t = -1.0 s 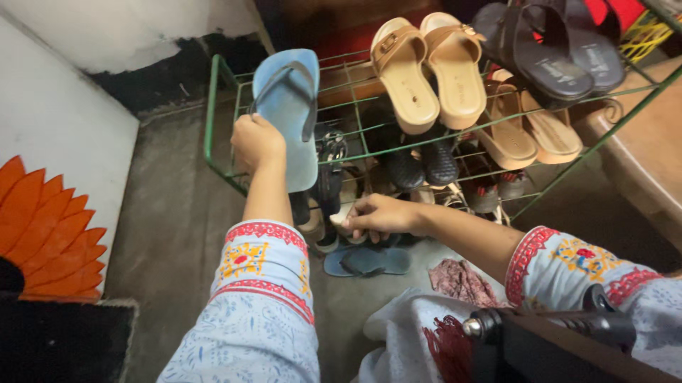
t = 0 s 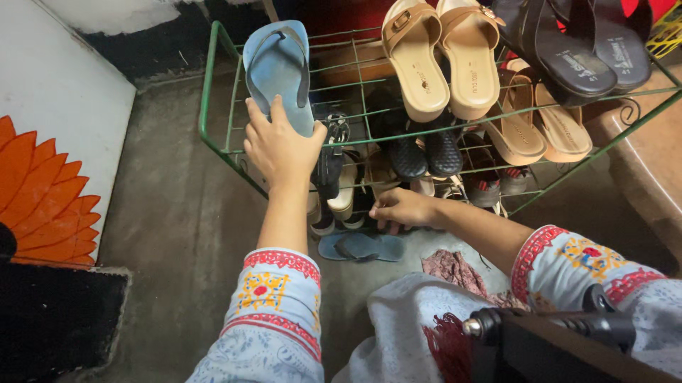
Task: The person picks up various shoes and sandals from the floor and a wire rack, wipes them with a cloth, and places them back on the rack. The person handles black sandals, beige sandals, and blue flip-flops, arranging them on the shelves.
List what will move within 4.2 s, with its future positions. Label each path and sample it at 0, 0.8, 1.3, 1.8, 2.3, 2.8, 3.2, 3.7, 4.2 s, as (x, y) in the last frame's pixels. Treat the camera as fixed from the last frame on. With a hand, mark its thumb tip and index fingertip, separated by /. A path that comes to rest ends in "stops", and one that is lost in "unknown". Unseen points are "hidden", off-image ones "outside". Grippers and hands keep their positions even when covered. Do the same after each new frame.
blue flip-flop: (280, 83) (271, 108) stops
blue flip-flop: (360, 248) (360, 248) (360, 248) (360, 248) (297, 227) (305, 237) (300, 228) (308, 255) (341, 331)
left hand: (318, 125)/(274, 95) (327, 219)/(317, 231) (337, 257)/(333, 258) (350, 249)/(339, 252) (343, 241)/(335, 250) (352, 250)/(351, 260) (355, 254)/(346, 258) (363, 279)/(341, 256) (372, 299)/(347, 244)
right hand: (372, 214)/(375, 217) (405, 249)/(406, 237) (419, 265)/(423, 258) (425, 268)/(427, 260) (424, 267)/(426, 261) (419, 265)/(419, 259) (408, 255)/(410, 248) (409, 254)/(408, 236) (394, 278)/(382, 238)

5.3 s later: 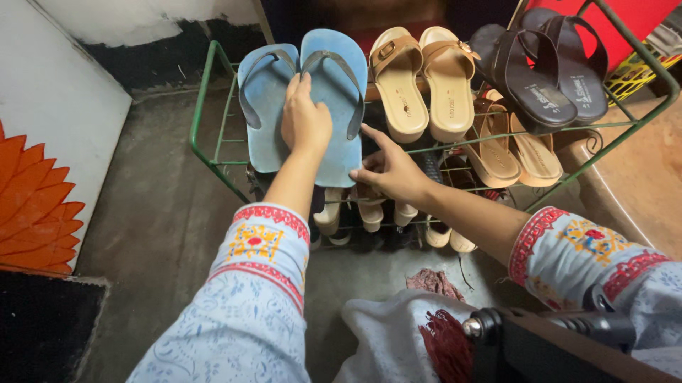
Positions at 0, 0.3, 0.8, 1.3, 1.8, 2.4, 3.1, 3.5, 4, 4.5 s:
left hand: (313, 105)/(307, 77) (327, 88)/(307, 69) (302, 91)/(286, 90) (302, 92)/(292, 86) (300, 90)/(292, 82) (310, 103)/(298, 81) (421, 169)/(405, 180) (397, 212)/(394, 212) (399, 260)/(399, 259) (407, 263)/(404, 261)
right hand: (354, 176)/(361, 127) (344, 168)/(362, 121) (346, 175)/(352, 136) (338, 172)/(341, 137) (338, 169)/(338, 138) (358, 170)/(360, 154) (392, 192)/(392, 193) (415, 253)/(414, 249) (430, 280)/(430, 275) (427, 275)/(426, 271)

